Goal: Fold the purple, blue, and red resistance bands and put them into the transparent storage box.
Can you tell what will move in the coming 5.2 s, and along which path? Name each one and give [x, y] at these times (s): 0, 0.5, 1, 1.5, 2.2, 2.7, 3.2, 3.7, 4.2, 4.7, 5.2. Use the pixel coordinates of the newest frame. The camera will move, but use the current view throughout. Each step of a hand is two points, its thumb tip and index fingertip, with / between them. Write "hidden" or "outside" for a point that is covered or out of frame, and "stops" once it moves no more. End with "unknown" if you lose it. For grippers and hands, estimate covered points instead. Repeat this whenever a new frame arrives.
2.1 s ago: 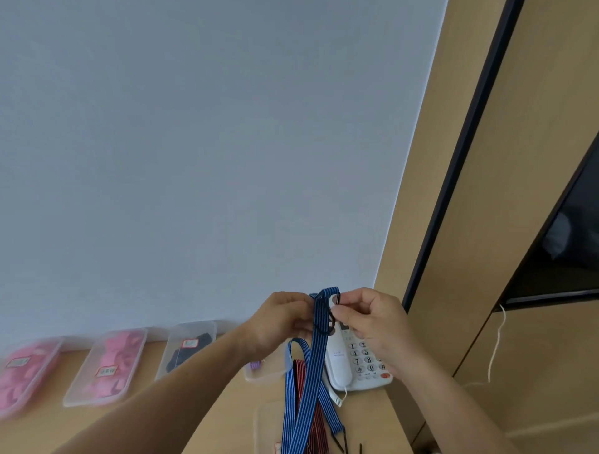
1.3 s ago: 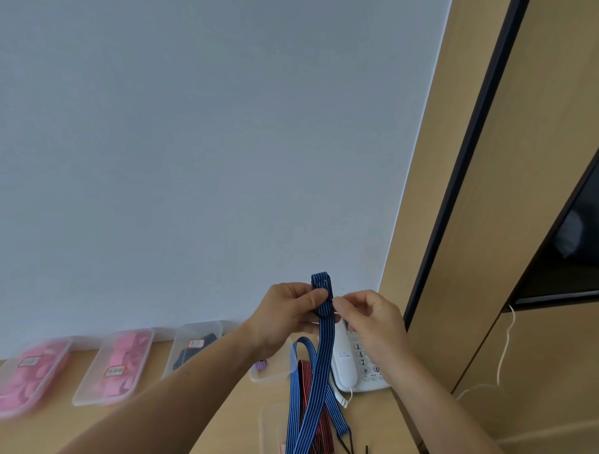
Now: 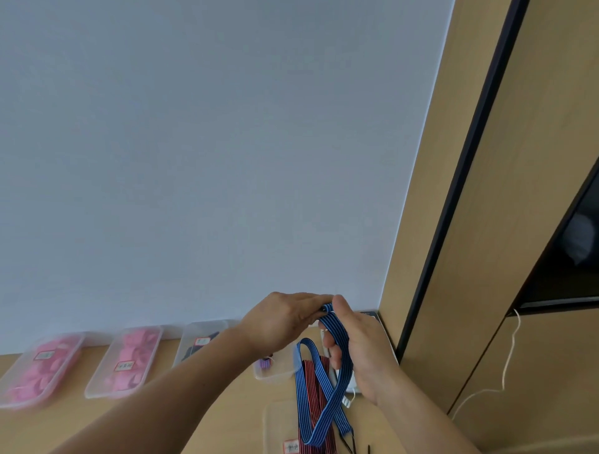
blue striped resistance band: [339, 337] [328, 316] [325, 305] [323, 294] [326, 322] [331, 319] [323, 300] [318, 303] [328, 321] [324, 303] [314, 293]
left hand: [321, 312]/[335, 295] [322, 284]/[323, 290] [317, 285]/[328, 278] [328, 302]/[326, 280] [318, 303]/[327, 293] [304, 310]/[325, 280] [324, 284]/[332, 290] [317, 287]/[317, 284] [307, 302]/[325, 294] [323, 283]/[326, 310] [312, 287]/[317, 281]
right hand: [334, 296]/[317, 327] [332, 300]/[319, 317] [333, 305]/[324, 336] [326, 302]/[324, 336] [331, 286]/[310, 325] [335, 291]/[320, 319] [327, 303]/[318, 319] [323, 303]/[319, 332] [329, 287]/[314, 321] [326, 291]/[315, 310] [325, 300]/[314, 326]

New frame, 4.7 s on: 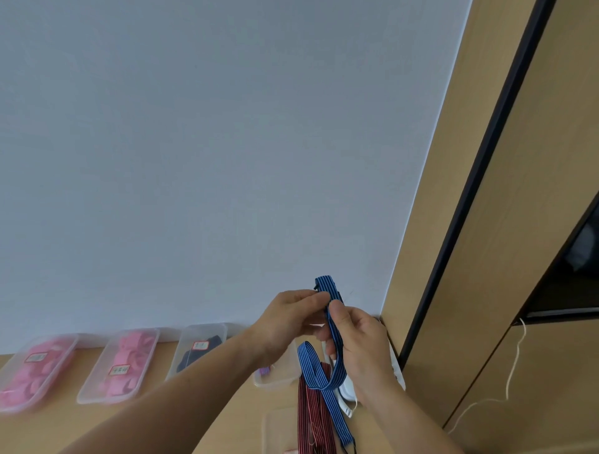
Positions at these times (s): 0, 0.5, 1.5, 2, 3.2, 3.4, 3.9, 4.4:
blue striped resistance band: [330, 314] [319, 302] [328, 293] [327, 321] [332, 301] [330, 300] [333, 332] [321, 305]
left hand: [329, 293]/[332, 321] [317, 295]/[323, 289] [328, 298]/[330, 290] [320, 303]/[318, 282] [335, 309]/[328, 282] [331, 309]/[325, 276] [317, 323]/[331, 299] [310, 303]/[325, 295]
right hand: [333, 301]/[321, 320] [331, 311]/[319, 336] [335, 309]/[322, 329] [338, 301]/[315, 336] [341, 317]/[330, 346] [342, 316]/[328, 346] [340, 306]/[321, 343] [327, 314]/[318, 339]

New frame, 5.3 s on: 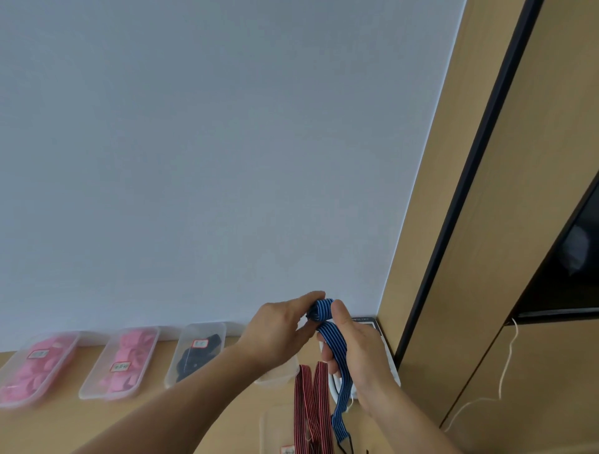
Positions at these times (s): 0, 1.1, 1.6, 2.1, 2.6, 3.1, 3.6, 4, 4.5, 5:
blue striped resistance band: [329, 330] [329, 301] [323, 302] [326, 323] [321, 292] [320, 290] [322, 310] [323, 299] [321, 286] [325, 295]
left hand: [319, 317]/[323, 293] [331, 307]/[337, 299] [318, 312]/[319, 281] [311, 308]/[327, 291] [325, 301]/[331, 309] [321, 300]/[315, 267] [312, 308]/[321, 284] [317, 292]/[331, 309] [329, 294]/[328, 281] [326, 303]/[321, 259]
right hand: [336, 304]/[316, 342] [339, 314]/[327, 349] [336, 307]/[321, 347] [336, 300]/[317, 338] [319, 310]/[315, 328] [334, 302]/[319, 332] [336, 296]/[316, 330] [334, 303]/[321, 333] [332, 309]/[328, 344] [339, 298]/[310, 331]

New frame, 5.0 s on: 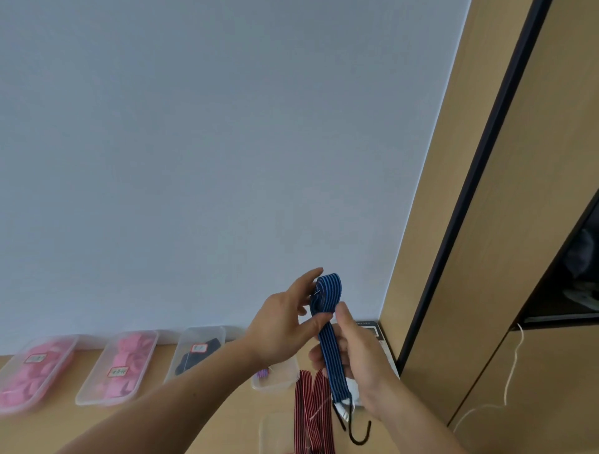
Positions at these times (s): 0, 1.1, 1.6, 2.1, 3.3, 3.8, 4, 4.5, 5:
blue striped resistance band: [326, 301] [317, 295] [322, 293] [323, 310] [250, 322] [278, 324] [284, 339] [275, 340] [277, 344]
left hand: [327, 310]/[322, 264] [321, 298]/[322, 300] [327, 301]/[323, 288] [318, 320]/[326, 285] [239, 326]/[255, 320] [259, 331]/[260, 333] [264, 358]/[265, 332] [263, 358]/[266, 341] [261, 361]/[266, 340]
right hand: [341, 305]/[311, 338] [307, 321]/[305, 313] [316, 322]/[315, 340] [333, 301]/[307, 316] [252, 327]/[248, 310] [281, 321]/[271, 314] [287, 332]/[285, 330] [280, 366]/[279, 359] [279, 366]/[281, 348]

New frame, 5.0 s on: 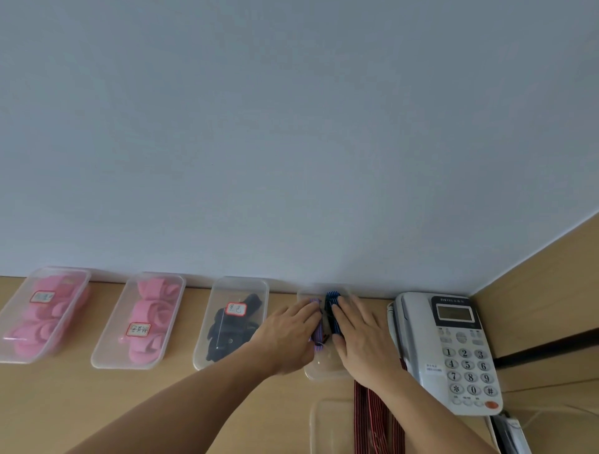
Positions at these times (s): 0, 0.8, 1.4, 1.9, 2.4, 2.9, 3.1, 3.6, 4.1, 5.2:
blue striped resistance band: [332, 307] [337, 327] stops
red striped resistance band: [376, 421] [376, 421] [377, 434] outside outside outside outside outside outside outside
left hand: [316, 338]/[320, 305] [327, 359]/[335, 318] outside/[359, 429] outside/[450, 423] [479, 400]/[517, 409] outside [532, 447]/outside [564, 416]/[553, 432] outside outside
right hand: [337, 342]/[339, 317] [368, 369]/[366, 351] outside outside outside outside outside outside outside outside

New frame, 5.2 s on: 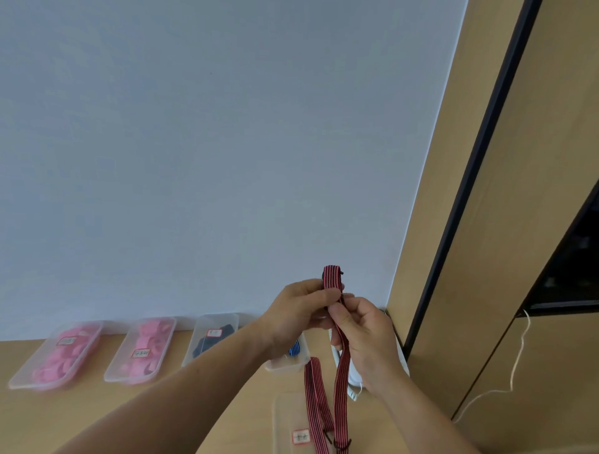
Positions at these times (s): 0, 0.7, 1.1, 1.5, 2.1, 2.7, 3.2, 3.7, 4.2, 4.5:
red striped resistance band: [342, 337] [348, 326] [354, 322] [345, 316] [350, 328] [340, 322] [348, 325] [340, 309] [341, 311] [348, 329]
left hand: [338, 288]/[344, 302] [333, 289]/[343, 285] [322, 302]/[346, 279] [339, 286]/[339, 288] [323, 297]/[346, 284] [335, 292]/[334, 278] [329, 294]/[340, 273] [310, 284]/[315, 268] [331, 277]/[331, 251] [323, 298]/[341, 283]
right hand: [331, 303]/[328, 311] [353, 293]/[333, 322] [354, 291]/[340, 320] [344, 300]/[340, 327] [352, 287]/[329, 318] [338, 297]/[326, 321] [356, 283]/[328, 319] [346, 291]/[329, 310] [349, 287]/[330, 317] [355, 284]/[324, 319]

